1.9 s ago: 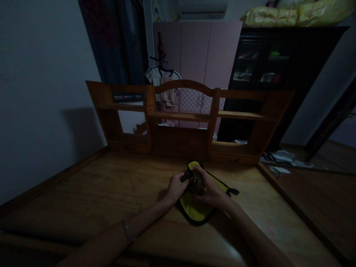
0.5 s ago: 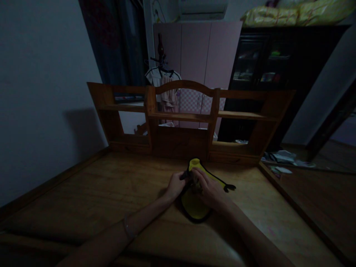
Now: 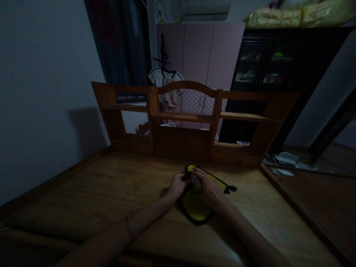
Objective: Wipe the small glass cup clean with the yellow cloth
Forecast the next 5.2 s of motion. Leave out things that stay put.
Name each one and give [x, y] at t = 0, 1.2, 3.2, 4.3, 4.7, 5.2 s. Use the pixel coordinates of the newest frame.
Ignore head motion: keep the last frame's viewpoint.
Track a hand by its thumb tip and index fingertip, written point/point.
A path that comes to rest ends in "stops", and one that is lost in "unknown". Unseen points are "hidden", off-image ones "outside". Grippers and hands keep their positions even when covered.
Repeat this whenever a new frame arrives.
small glass cup: [196, 182] [201, 180] [206, 180] [207, 180] stops
yellow cloth with black trim: [200, 200] [203, 206] hidden [208, 216] stops
right hand: [201, 190]/[193, 172] [196, 191]/[201, 169] [204, 172]/[203, 171] [205, 172]/[204, 172] [205, 172]/[204, 171] [213, 167]/[210, 168]

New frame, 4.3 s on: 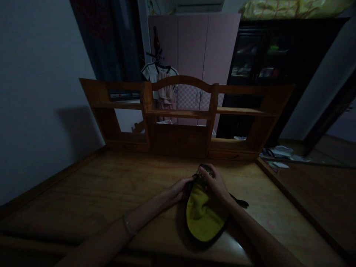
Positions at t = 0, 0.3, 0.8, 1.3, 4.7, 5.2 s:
small glass cup: [205, 176] [204, 176] [205, 173] [209, 171] [196, 180] [194, 184]
yellow cloth with black trim: [206, 211] [206, 211] [208, 212] [204, 203] [210, 208] [210, 204]
left hand: [196, 179]/[203, 180] [196, 178]/[203, 180] [199, 175]/[202, 170] [191, 169]/[200, 174] [196, 183]/[198, 179] unknown
right hand: [202, 168]/[202, 168] [202, 168]/[201, 168] [210, 163]/[207, 164] [217, 160]/[208, 167] [190, 189]/[192, 169] [191, 198]/[188, 171]

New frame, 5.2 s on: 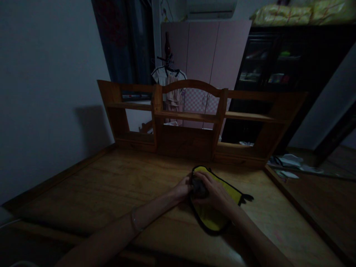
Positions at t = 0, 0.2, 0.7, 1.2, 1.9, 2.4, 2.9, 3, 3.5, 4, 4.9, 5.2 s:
yellow cloth with black trim: [215, 208] [214, 206] [208, 210] [210, 203] [209, 204] [207, 202] [207, 200] [206, 198] [207, 194] [206, 200] stops
right hand: [196, 201]/[194, 174] [196, 201]/[195, 173] [198, 191]/[202, 169] [197, 192]/[199, 169] [200, 195]/[198, 172] [200, 193]/[200, 170] [202, 195]/[200, 170] [202, 194]/[200, 171] [200, 188]/[201, 168] [197, 193]/[198, 169] stops

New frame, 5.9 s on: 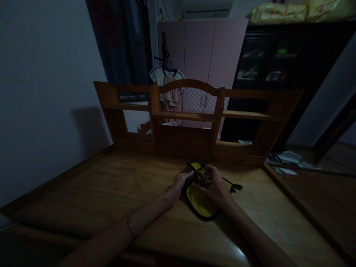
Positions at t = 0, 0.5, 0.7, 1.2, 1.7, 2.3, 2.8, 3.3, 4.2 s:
small glass cup: [204, 177] [206, 174] [206, 172] [206, 173] [205, 174] [204, 176] [201, 177] [197, 181] [203, 179]
yellow cloth with black trim: [206, 197] [208, 196] [209, 197] [209, 198] [208, 197] [208, 197] [209, 197] [211, 198] [214, 200]
left hand: [194, 172]/[197, 174] [194, 172]/[198, 172] [196, 173]/[199, 173] [195, 173]/[199, 172] [196, 172]/[199, 172] [195, 173]/[199, 173] [199, 175]/[200, 177] [199, 180]/[196, 180] [198, 178]/[199, 180]
right hand: [198, 185]/[205, 166] [200, 180]/[208, 162] [203, 178]/[209, 161] [203, 179]/[208, 162] [202, 180]/[207, 162] [201, 184]/[204, 164] [201, 186]/[203, 164] [200, 189]/[194, 170] [199, 187]/[204, 166]

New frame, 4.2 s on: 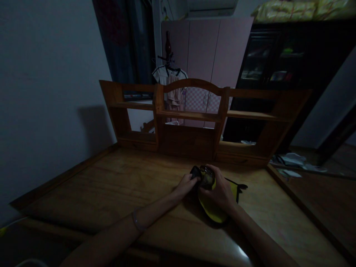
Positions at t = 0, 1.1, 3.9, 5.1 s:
yellow cloth with black trim: [217, 200] [218, 201] hidden [210, 198]
right hand: [203, 186]/[207, 166] [202, 190]/[205, 168] [220, 181]/[217, 176] [223, 178]/[219, 171]

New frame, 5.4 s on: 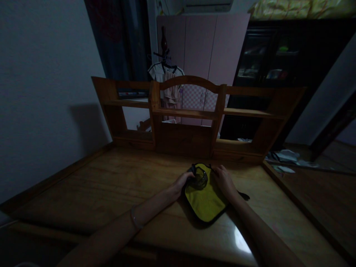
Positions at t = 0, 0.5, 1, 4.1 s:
right hand: [214, 172]/[211, 170] [218, 171]/[214, 173] [226, 167]/[224, 167] [197, 190]/[198, 167]

